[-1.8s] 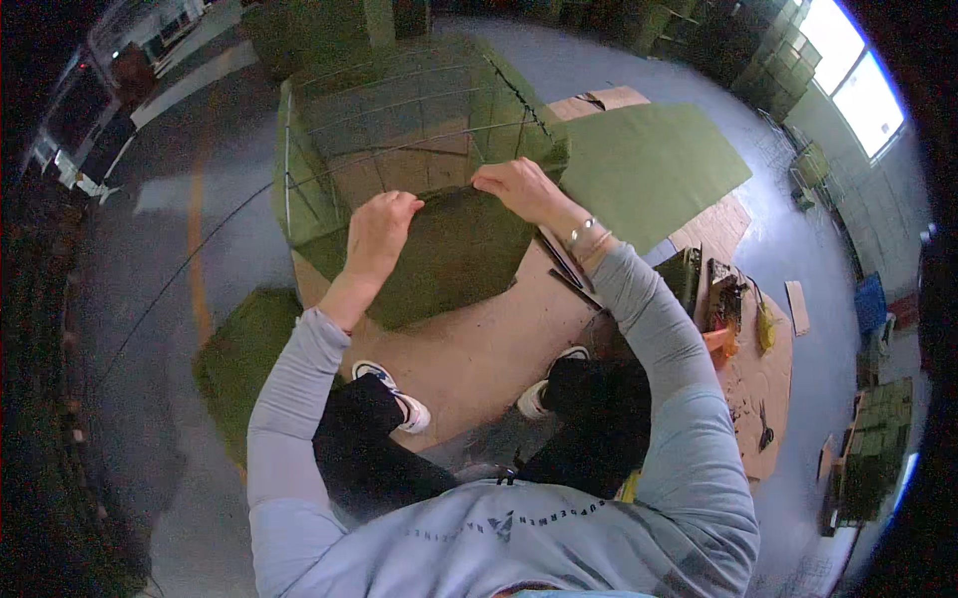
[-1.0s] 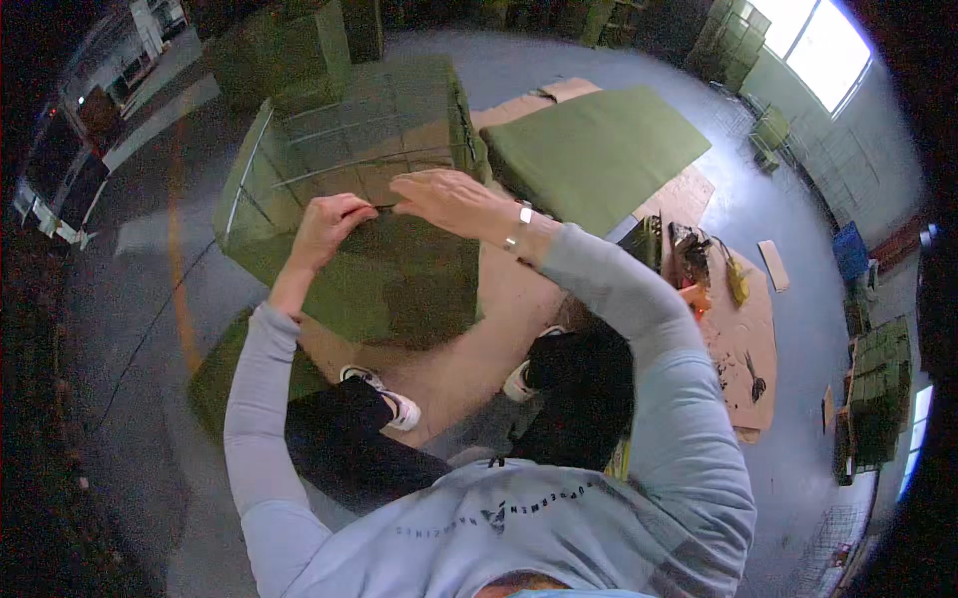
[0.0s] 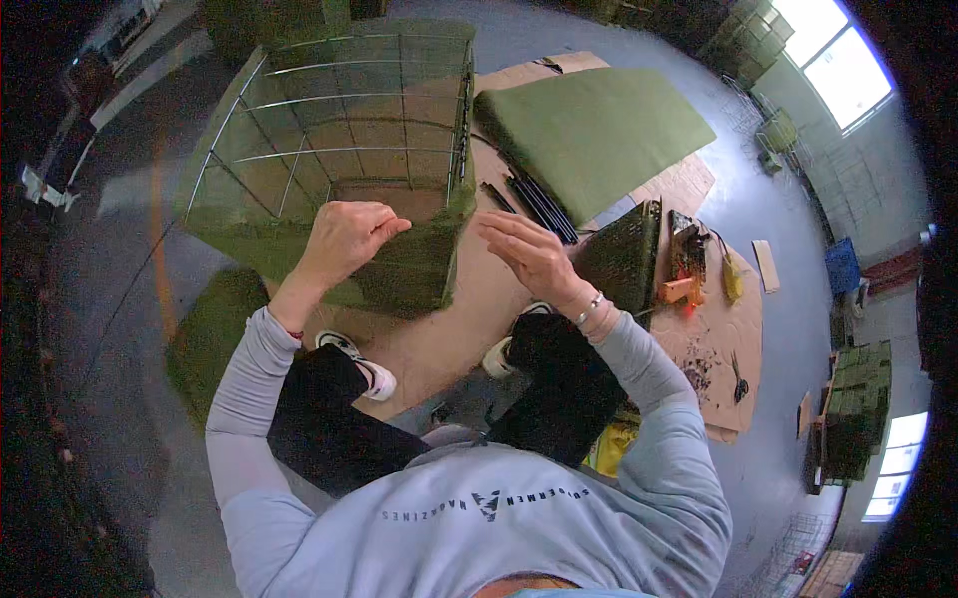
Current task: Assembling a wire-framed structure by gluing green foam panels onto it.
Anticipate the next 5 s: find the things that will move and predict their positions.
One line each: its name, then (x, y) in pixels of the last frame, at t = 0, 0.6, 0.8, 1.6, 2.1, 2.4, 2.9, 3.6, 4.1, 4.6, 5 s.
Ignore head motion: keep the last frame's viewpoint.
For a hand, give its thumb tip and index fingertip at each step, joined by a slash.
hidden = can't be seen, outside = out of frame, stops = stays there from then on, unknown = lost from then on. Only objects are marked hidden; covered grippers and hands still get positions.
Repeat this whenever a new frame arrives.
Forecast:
wire-frame box covered in green foam panels: (344, 164) (353, 159) (353, 158) (351, 155) (352, 152) (355, 149) (359, 149) (362, 165) (368, 179) (358, 179) (367, 196)
left hand: (408, 227)/(386, 227) (455, 195)/(448, 186) (452, 199)/(445, 193) (442, 208)/(437, 204) (449, 205)/(437, 207) (448, 206)/(433, 211) (437, 205)/(439, 193) (411, 272)/(406, 259) (414, 284)/(405, 277) (413, 279)/(407, 272) (410, 315)/(404, 307)
right hand: (495, 245)/(484, 231) (494, 210)/(482, 192) (497, 207)/(488, 190) (483, 183)/(482, 173) (490, 198)/(488, 188) (478, 221)/(466, 207) (479, 208)/(463, 200) (423, 259)/(415, 249) (430, 246)/(414, 235) (428, 258)/(421, 248) (421, 298)/(423, 287)

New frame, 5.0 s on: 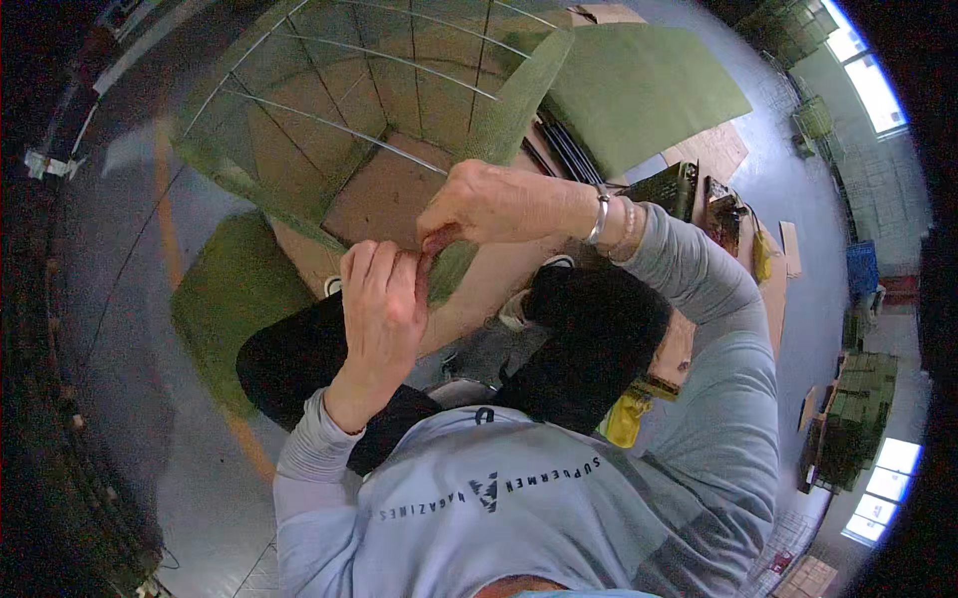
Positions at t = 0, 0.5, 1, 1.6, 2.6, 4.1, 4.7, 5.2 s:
wire-frame box covered in green foam panels: (374, 132) (366, 142) (363, 123) (395, 125) (351, 140) (364, 144) (372, 141) (376, 140)
left hand: (421, 267)/(414, 258) (419, 292)/(412, 268) (436, 263)/(414, 248) (351, 229)/(334, 235) (326, 237)/(318, 232) (335, 215)/(334, 209) (343, 215)/(335, 210) (361, 218)/(359, 204)
right hand: (434, 248)/(437, 236) (440, 277)/(434, 258) (437, 148)/(432, 140) (402, 163)/(414, 149) (371, 202)/(376, 192) (358, 194)/(360, 185) (376, 196)/(368, 186) (400, 204)/(384, 183)

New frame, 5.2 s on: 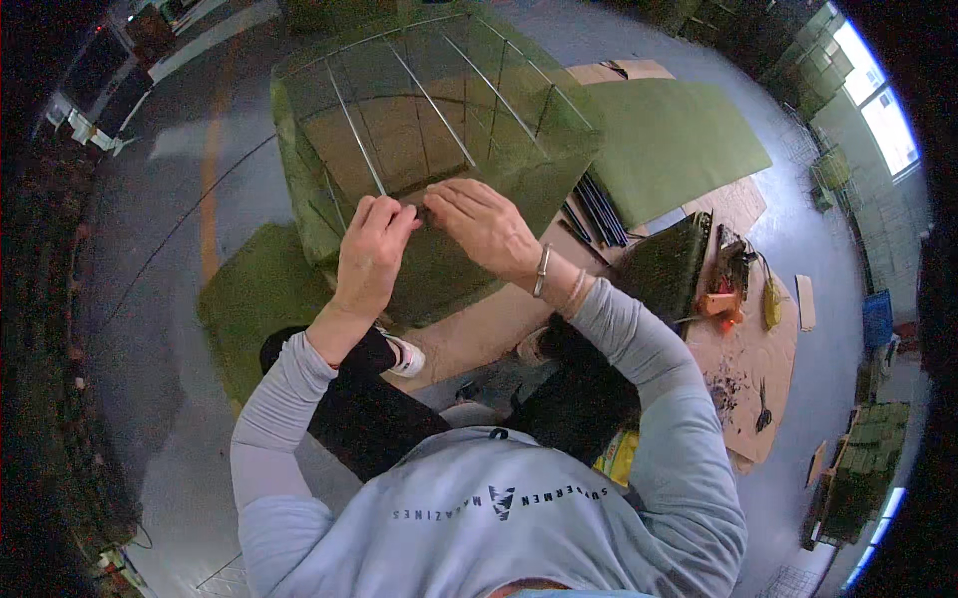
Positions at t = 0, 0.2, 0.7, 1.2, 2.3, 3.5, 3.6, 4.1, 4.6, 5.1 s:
wire-frame box covered in green foam panels: (428, 161) (428, 158) (430, 153) (431, 149) (435, 144) (436, 141) (436, 138) (436, 158) (424, 163) (426, 164)
left hand: (407, 227)/(407, 214) (409, 220)/(407, 211) (457, 207)/(463, 189) (467, 194)/(461, 193) (476, 183)/(478, 178) (511, 189)/(510, 177) (516, 182)/(514, 172) (508, 155)/(508, 151) (429, 212)/(425, 203) (422, 208)/(420, 198)
right hand: (442, 220)/(431, 199) (427, 214)/(433, 205) (520, 172)/(515, 155) (502, 177)/(499, 171) (499, 177)/(497, 174) (543, 181)/(537, 158) (541, 181)/(534, 159) (529, 155)/(518, 143) (469, 202)/(460, 192) (463, 214)/(450, 202)

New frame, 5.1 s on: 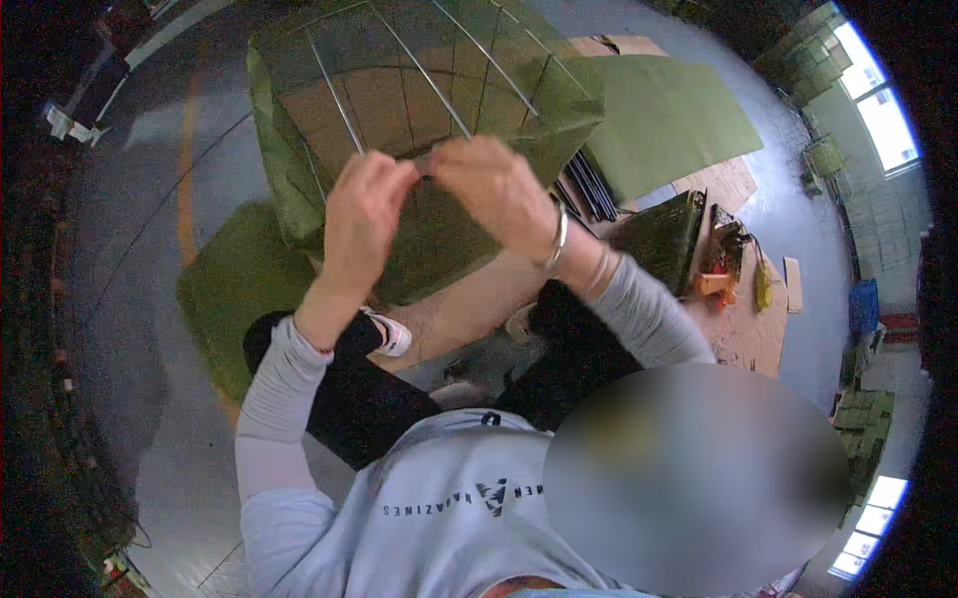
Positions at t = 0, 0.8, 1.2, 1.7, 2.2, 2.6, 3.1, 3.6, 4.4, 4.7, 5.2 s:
wire-frame box covered in green foam panels: (416, 135) (420, 138) (428, 143) (425, 156) (417, 146) (414, 148) (408, 147) (402, 143) (415, 128) (423, 110) (443, 111)
left hand: (411, 182)/(409, 172) (417, 199)/(419, 178) (475, 162)/(468, 158) (428, 181)/(429, 165) (427, 168)/(418, 163) (389, 199)/(387, 184) (388, 179)/(379, 175) (353, 222)/(353, 208) (396, 200)/(391, 187) (410, 134)/(398, 134) (415, 149)/(413, 135)
right hand: (456, 188)/(442, 176) (528, 150)/(524, 141) (514, 136)/(513, 129) (489, 156)/(488, 144) (488, 145)/(490, 135) (452, 189)/(439, 170) (429, 164)/(427, 160) (388, 214)/(369, 202) (482, 164)/(481, 153) (482, 102)/(481, 92) (516, 91)/(512, 84)

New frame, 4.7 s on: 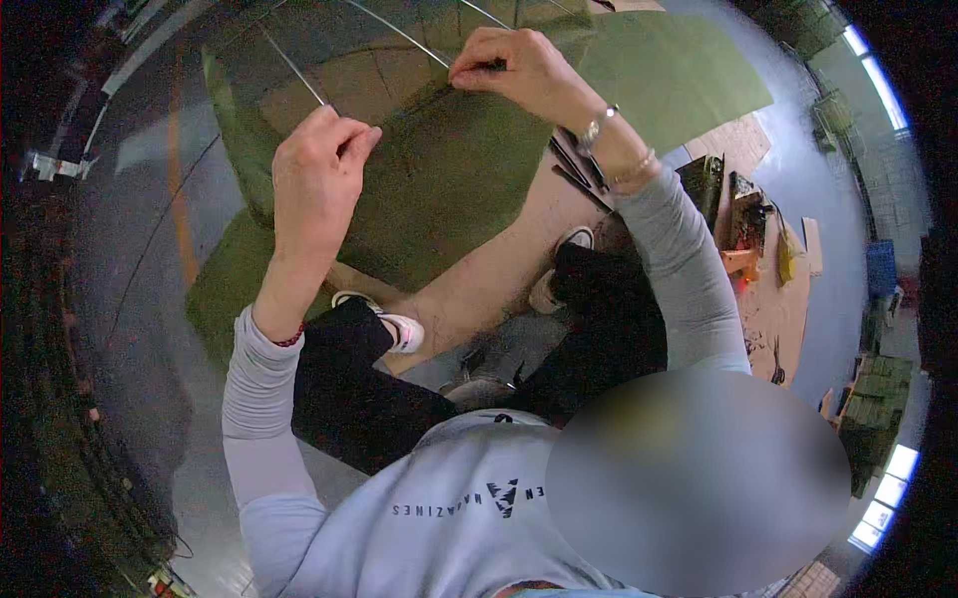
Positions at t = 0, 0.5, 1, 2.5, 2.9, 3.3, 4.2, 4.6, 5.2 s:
wire-frame box covered in green foam panels: (389, 108) (410, 107) (391, 114) (378, 109) (400, 101) (410, 96) (388, 101) (422, 91) (438, 98)
left hand: (376, 139)/(363, 141) (382, 159)/(377, 143) (364, 206)/(355, 204) (344, 249)/(328, 235) (328, 236)/(316, 231) (419, 193)/(409, 152) (358, 221)/(344, 218) (544, 198)/(525, 210) (464, 247)/(449, 234)
right hand: (458, 86)/(456, 75) (497, 70)/(491, 61) (427, 161)/(425, 142) (372, 240)/(351, 215) (336, 214)/(364, 215) (481, 122)/(483, 106) (468, 93)/(477, 98) (521, 28)/(521, 23) (502, 202)/(504, 197)

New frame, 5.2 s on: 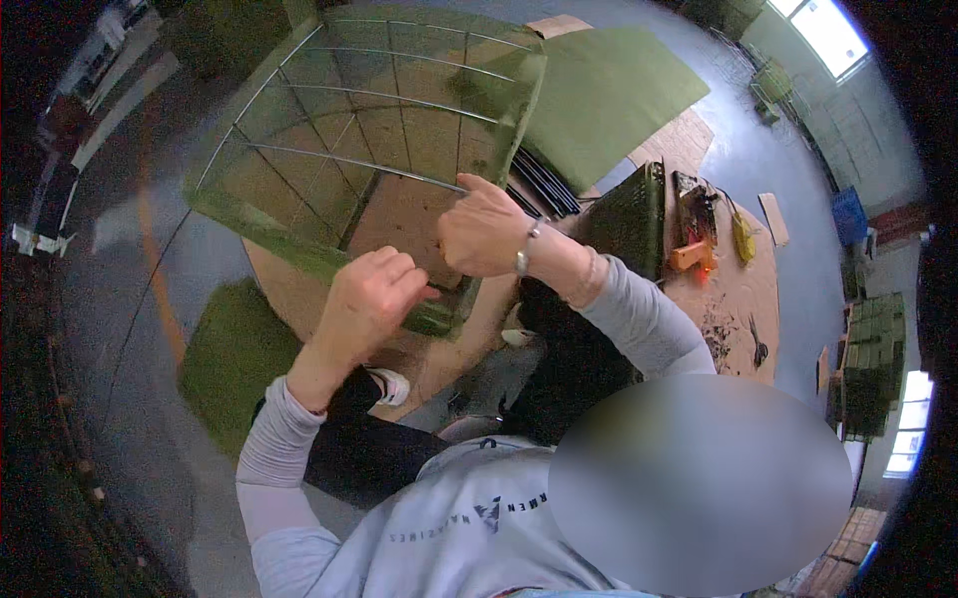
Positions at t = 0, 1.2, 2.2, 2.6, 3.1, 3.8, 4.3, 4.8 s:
wire-frame box covered in green foam panels: (382, 167) (441, 147) (436, 148) (472, 158) (479, 158) (470, 163) (458, 154) (406, 153)
left hand: (423, 296)/(408, 286) (489, 257)/(459, 195) (453, 209)/(448, 193) (444, 256)/(443, 237) (464, 213)/(458, 193) (459, 207)/(451, 199) (419, 300)/(400, 271) (350, 260)/(339, 255)
right hand: (453, 250)/(454, 245) (415, 122)/(454, 74) (412, 101)/(430, 67) (616, 166)/(627, 141) (489, 184)/(477, 165) (458, 188)/(447, 179) (438, 221)/(449, 202) (353, 157)/(355, 152)

